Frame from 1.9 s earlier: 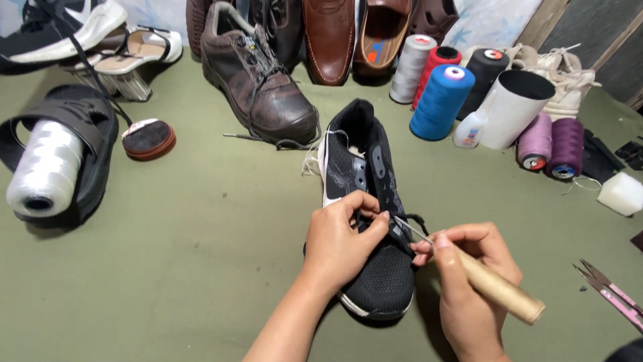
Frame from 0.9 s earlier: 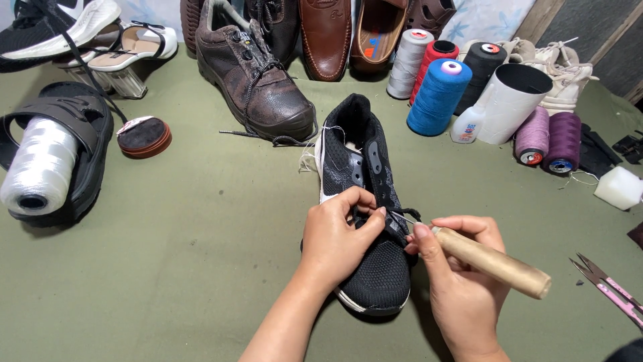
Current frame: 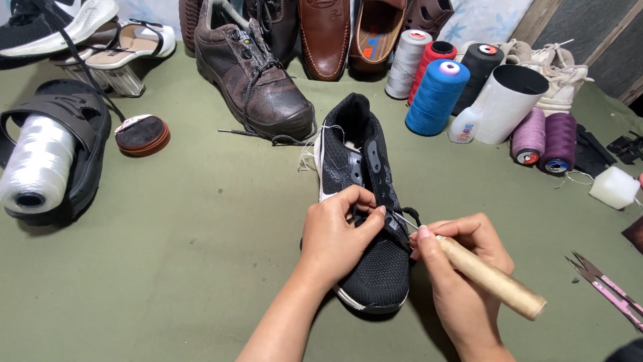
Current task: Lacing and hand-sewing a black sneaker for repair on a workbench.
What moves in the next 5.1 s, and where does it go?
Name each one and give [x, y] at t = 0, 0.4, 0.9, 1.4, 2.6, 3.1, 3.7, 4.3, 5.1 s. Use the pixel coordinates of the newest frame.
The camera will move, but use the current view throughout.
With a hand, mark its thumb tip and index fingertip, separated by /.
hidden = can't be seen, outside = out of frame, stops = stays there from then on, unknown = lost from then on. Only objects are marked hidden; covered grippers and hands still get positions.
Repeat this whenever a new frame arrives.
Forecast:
wooden-handled awl: [477, 269] [479, 258] [486, 235] [471, 152] [489, 175] [511, 177] [492, 225] [484, 227] [480, 222]
black shoelace: [410, 213] [408, 212] [408, 212] [415, 221] [415, 217] [416, 218] [417, 224] [409, 215] [409, 213]
right hand: [421, 229]/[434, 238] [423, 222]/[435, 232] [449, 216]/[447, 209] [455, 141]/[436, 170] [455, 162]/[447, 179] [489, 157]/[478, 173] [457, 198]/[462, 207] [448, 203]/[452, 213] [446, 195]/[451, 208]

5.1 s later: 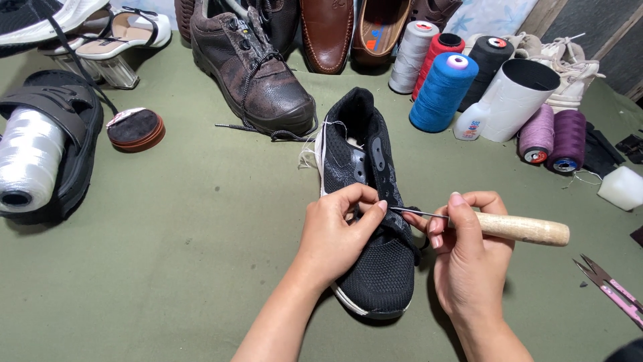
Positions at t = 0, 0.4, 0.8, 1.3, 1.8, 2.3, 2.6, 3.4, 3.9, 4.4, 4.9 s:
wooden-handled awl: [489, 224] [490, 224] [483, 236] [489, 226] [492, 234] [492, 228] [491, 227] [482, 223] [502, 233] [493, 237] [475, 248]
right hand: [454, 196]/[459, 209] [453, 195]/[459, 207] [433, 207]/[444, 214] [451, 198]/[453, 208] [452, 204]/[457, 214] [459, 199]/[458, 212] [459, 199]/[458, 211] [434, 200]/[445, 209] [450, 198]/[465, 209] [440, 205]/[456, 215] [422, 216]/[434, 224]

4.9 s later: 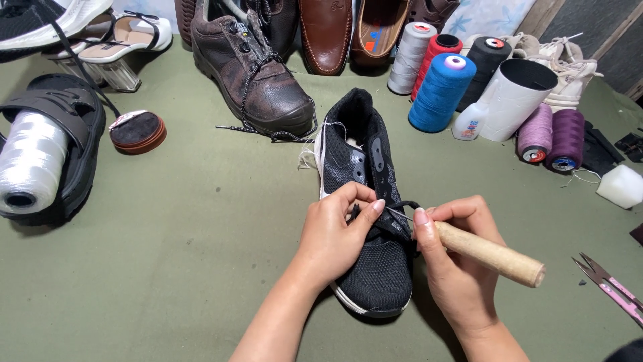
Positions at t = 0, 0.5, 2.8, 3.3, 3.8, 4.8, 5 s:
wooden-handled awl: [472, 246] [498, 235] [480, 243] stops
black shoelace: [410, 207] [420, 219] [419, 217] [419, 213] [414, 210] [364, 179] [442, 156]
left hand: [381, 202]/[377, 207] [378, 202]/[381, 209] [377, 210]/[380, 204] [373, 206]/[375, 204] [366, 197]/[369, 201] [376, 218]/[363, 191] [372, 211]/[361, 188]
right hand: [420, 216]/[432, 224] [452, 201]/[463, 214] unknown

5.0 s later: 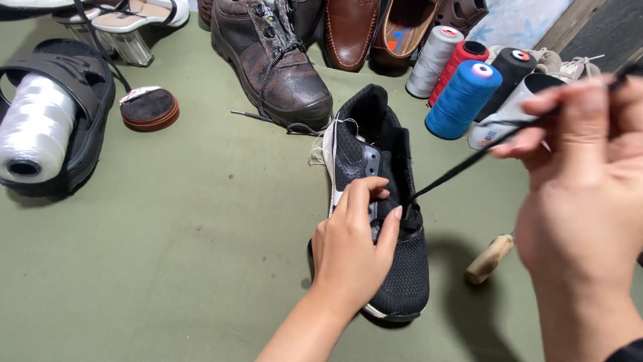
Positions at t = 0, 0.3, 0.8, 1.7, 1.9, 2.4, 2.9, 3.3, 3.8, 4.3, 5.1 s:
black knit sneaker: [379, 201] [379, 197] [379, 197] [367, 198] [369, 199] [377, 200] [380, 198] [378, 197] [374, 198] [376, 196] [347, 180]
black shoelace: [472, 161] [479, 195] [332, 213] [320, 237] [319, 224] [369, 205] [353, 214] [358, 214] [344, 231] [342, 238] [383, 268]
left hand: [392, 210]/[382, 186] [285, 178]/[289, 160] [342, 192]/[358, 164] [310, 225]/[319, 199] [315, 220]/[316, 215] [365, 183]/[374, 183] [349, 195]/[354, 191] [350, 199]/[360, 195] [349, 203]/[349, 205] [357, 200]/[344, 192] [374, 180]/[358, 157]
right hand: [579, 99]/[570, 105] [573, 189]/[575, 189] [395, 255]/[388, 205] [362, 211]/[380, 212] [361, 212]/[375, 217] [357, 219]/[357, 228] [358, 208]/[363, 208] [362, 210]/[362, 209] [367, 209]/[363, 207] [361, 200]/[367, 206] [379, 169]/[387, 167]

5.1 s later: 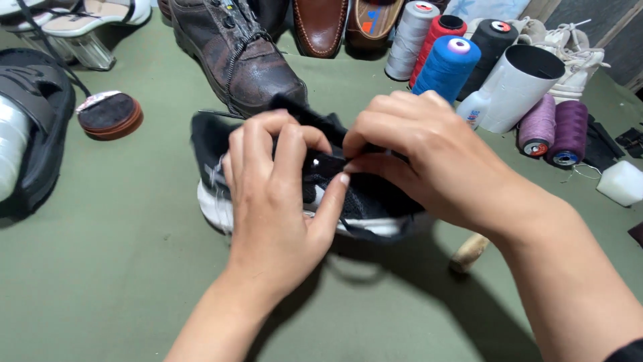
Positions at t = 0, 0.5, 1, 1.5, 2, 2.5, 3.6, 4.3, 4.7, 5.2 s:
wooden-handled awl: [474, 247] [474, 247] [486, 247] [495, 246] [440, 244] [451, 232] [449, 243] [448, 241] [444, 241] [436, 250]
black shoelace: [357, 271] [378, 245] stops
left hand: [344, 178]/[324, 155] [358, 194]/[349, 186] [356, 209]/[348, 206] [353, 214]/[349, 204] [347, 215]/[344, 204] [350, 211]/[340, 203] [352, 213]/[342, 203] [352, 212]/[343, 202] [352, 211]/[342, 202] [347, 198]/[349, 194]
right hand: [350, 165]/[358, 163] [356, 180]/[360, 181] [444, 198]/[448, 181] [495, 231]/[501, 212] [434, 256]/[435, 224] [451, 254]/[451, 219] [458, 241]/[444, 229] [452, 239]/[443, 228] [446, 241]/[438, 228] [432, 253]/[433, 243]

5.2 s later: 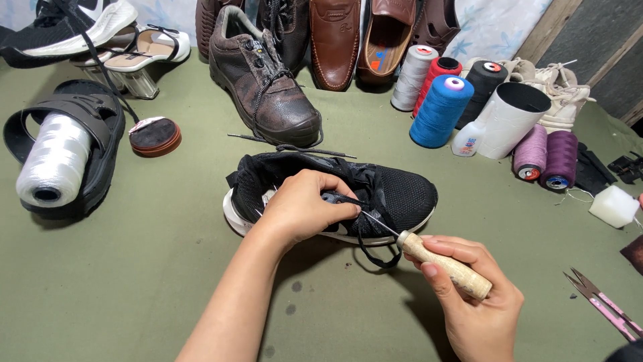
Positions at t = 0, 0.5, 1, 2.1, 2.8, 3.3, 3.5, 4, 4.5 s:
wooden-handled awl: [432, 257] [435, 258] [426, 264] [422, 269] [415, 276] [410, 276] [410, 276] [420, 268] [423, 270]
right hand: [429, 261]/[430, 252] [431, 262]/[433, 252] [417, 269]/[419, 258] [412, 272]/[417, 259] [401, 277]/[407, 268] [393, 281]/[400, 269] [393, 282]/[400, 268] [409, 274]/[415, 259] [416, 271]/[419, 261]

